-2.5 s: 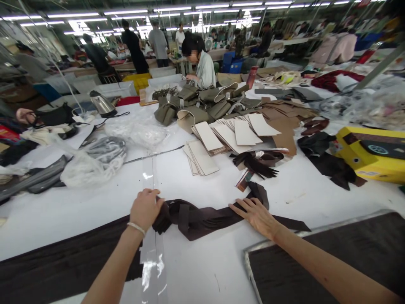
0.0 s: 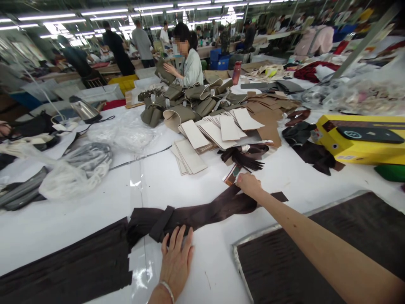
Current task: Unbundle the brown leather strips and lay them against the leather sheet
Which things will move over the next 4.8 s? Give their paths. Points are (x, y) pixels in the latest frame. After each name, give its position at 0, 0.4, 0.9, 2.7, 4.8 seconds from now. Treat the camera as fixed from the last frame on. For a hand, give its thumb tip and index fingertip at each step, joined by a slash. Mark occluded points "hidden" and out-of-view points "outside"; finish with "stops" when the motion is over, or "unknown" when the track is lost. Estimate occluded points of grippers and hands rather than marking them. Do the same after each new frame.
brown leather strip: (225, 195) (217, 205) outside hidden outside
left hand: (190, 246)/(193, 229) (186, 246)/(188, 229) outside unknown
right hand: (240, 182)/(240, 182) (237, 185)/(235, 179) outside/(312, 302) unknown

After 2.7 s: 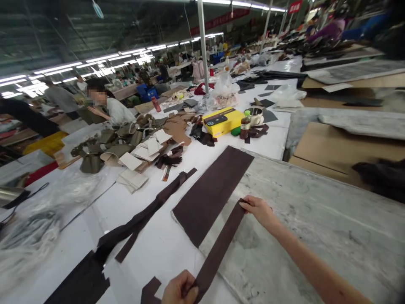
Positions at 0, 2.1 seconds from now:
brown leather strip: (221, 247) (242, 212)
left hand: (201, 283)/(190, 291) (206, 267)/(205, 263)
right hand: (240, 202)/(242, 208) (266, 181)/(267, 181)

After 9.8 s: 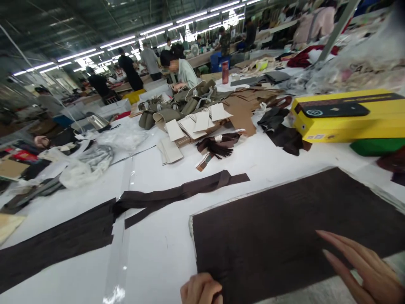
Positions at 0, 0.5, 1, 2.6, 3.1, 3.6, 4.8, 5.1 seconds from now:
brown leather strip: hidden (181, 192) (191, 188) (202, 224) outside outside outside outside

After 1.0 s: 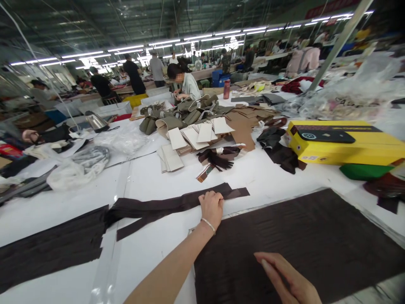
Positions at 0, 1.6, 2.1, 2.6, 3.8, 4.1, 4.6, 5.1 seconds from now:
brown leather strip: (193, 199) (204, 239) outside outside outside outside hidden outside
left hand: (221, 200)/(223, 202) (199, 210)/(204, 205) (170, 261)/(179, 264) outside outside outside outside outside

